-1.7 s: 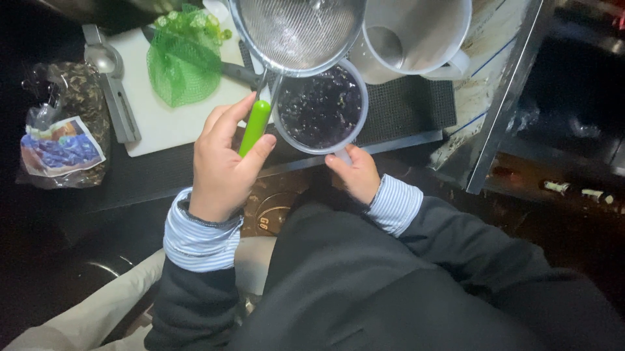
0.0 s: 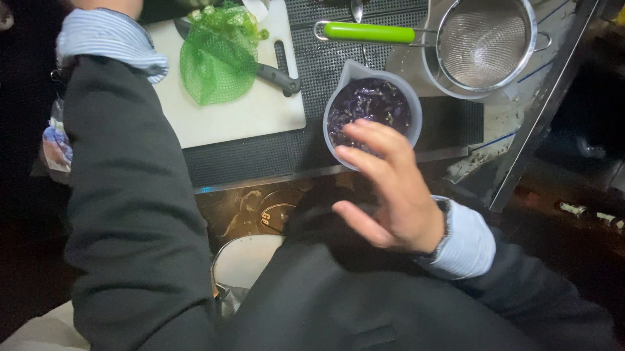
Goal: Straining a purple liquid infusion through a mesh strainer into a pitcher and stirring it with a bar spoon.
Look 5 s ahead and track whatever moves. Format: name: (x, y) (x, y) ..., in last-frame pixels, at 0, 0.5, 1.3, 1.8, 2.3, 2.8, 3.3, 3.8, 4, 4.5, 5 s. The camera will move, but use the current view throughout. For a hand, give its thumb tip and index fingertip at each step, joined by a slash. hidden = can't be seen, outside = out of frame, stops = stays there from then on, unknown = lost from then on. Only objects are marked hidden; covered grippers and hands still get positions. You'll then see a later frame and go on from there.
translucent plastic measuring jug: (372, 115) (372, 115) (372, 115) (372, 115) (364, 115) (365, 119) (421, 153) (455, 148) (468, 150) (462, 149) (525, 179)
small conical metal strainer: hidden hidden (293, 165) (360, 211) (306, 205) (280, 199) (303, 171) (357, 160) (382, 155) (451, 141) (561, 153)
right hand: (337, 206)/(343, 154) (416, 178)/(436, 142) (396, 213)/(406, 160) (373, 223)/(369, 214) (385, 152)/(373, 165) (384, 158)/(380, 172) (444, 191)/(437, 204) (484, 199)/(459, 187) (506, 184)/(465, 182) (490, 186)/(464, 194) (544, 209)/(500, 203)

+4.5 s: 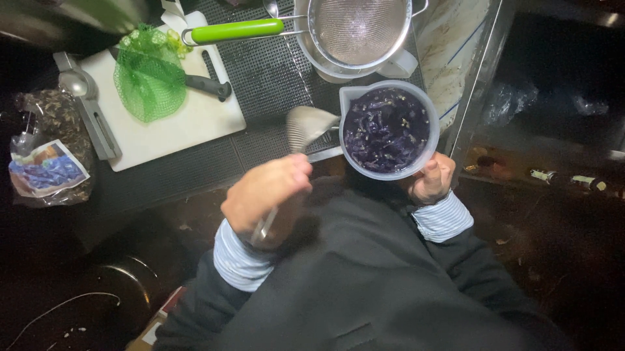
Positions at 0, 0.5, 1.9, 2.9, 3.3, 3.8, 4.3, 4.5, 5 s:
translucent plastic measuring jug: (389, 130) (420, 155) (432, 71) (447, 67) (447, 64) (452, 56) (458, 61) (459, 61) (465, 59)
small conical metal strainer: (309, 130) (394, 128) (397, 88) (407, 68) (408, 62) (413, 53) (413, 54) (415, 50) (413, 43)
left hand: (286, 227)/(310, 182) (404, 213)/(419, 207) (403, 139)/(416, 128) (353, 91)/(367, 80) (337, 91)/(348, 80) (329, 89)/(338, 76) stops
right hand: (432, 164)/(413, 174) (466, 182)/(425, 181) (538, 120)/(486, 156) (493, 119)/(503, 135) (496, 112)/(512, 130) (509, 93)/(534, 118) (515, 87)/(542, 107) (516, 77)/(545, 97) (523, 62)/(556, 78)

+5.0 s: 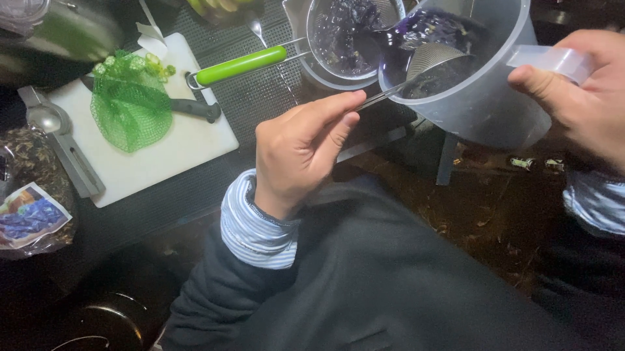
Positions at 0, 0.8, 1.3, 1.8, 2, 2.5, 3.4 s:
translucent plastic measuring jug: (463, 68) (469, 62) (470, 57) (473, 55) (471, 57) (470, 56) (439, 44)
small conical metal strainer: (436, 64) (434, 54) (429, 47) (429, 45) (427, 50) (423, 42) (385, 28)
left hand: (353, 115)/(360, 100) (341, 108)/(347, 90) (336, 105)/(343, 88) (333, 108)/(341, 95) (337, 108)/(344, 91) (360, 117)/(359, 95) (323, 104)/(321, 80)
right hand: (512, 67)/(543, 80) (502, 39)/(543, 58) (499, 26)/(516, 24) (498, 23)/(517, 11) (491, 26)/(508, 26) (484, 25)/(506, 40) (430, 22)/(458, 39)

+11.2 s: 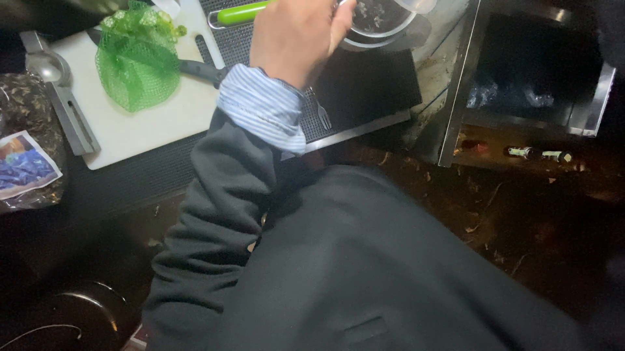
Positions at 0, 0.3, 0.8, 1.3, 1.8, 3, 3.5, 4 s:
large green-handled mesh strainer: (376, 14) (376, 14) (376, 14) (376, 14) (376, 14) outside outside outside
translucent plastic measuring jug: hidden hidden hidden (501, 29) (290, 94) (284, 63) stops
small conical metal strainer: hidden (330, 3) outside outside (202, 17) outside outside outside
left hand: (349, 6)/(321, 17) (301, 21)/(288, 17) (272, 41)/(258, 28) (250, 63)/(261, 63) (192, 148)/(218, 147) (308, 9)/outside (308, 9)/(279, 3) outside

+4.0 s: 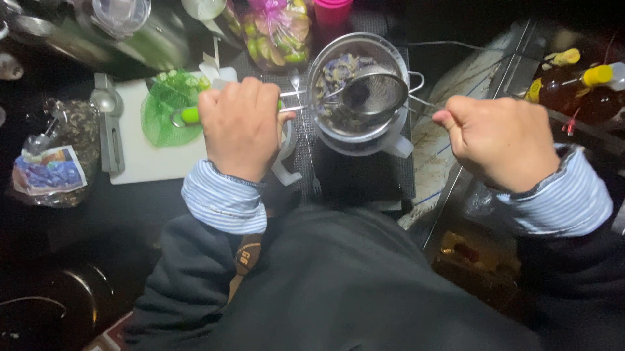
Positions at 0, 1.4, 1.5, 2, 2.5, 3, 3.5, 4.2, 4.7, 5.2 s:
large green-handled mesh strainer: (353, 84) (344, 84) (346, 86) (349, 83) (357, 94) (364, 104) (363, 98) (366, 110) (363, 98) (353, 89)
small conical metal strainer: (373, 95) (355, 98) (357, 97) (358, 85) (368, 91) (358, 106) (361, 93) (367, 86) (371, 76) (374, 71)
left hand: (301, 113)/(269, 110) (291, 128)/(267, 125) (291, 126)/(268, 123) (292, 113)/(269, 109) (297, 111)/(277, 103) (305, 116)/(286, 110) (303, 112)/(281, 107) (306, 116)/(282, 111) (300, 109)/(280, 102) (295, 106)/(278, 104)
right hand: (440, 115)/(467, 129) (416, 113)/(450, 121) (419, 111)/(452, 119) (411, 102)/(441, 107) (423, 112)/(450, 121) (408, 118)/(440, 128) (414, 114)/(449, 115) (424, 93)/(460, 115) (423, 91)/(459, 116) (444, 76)/(484, 116)

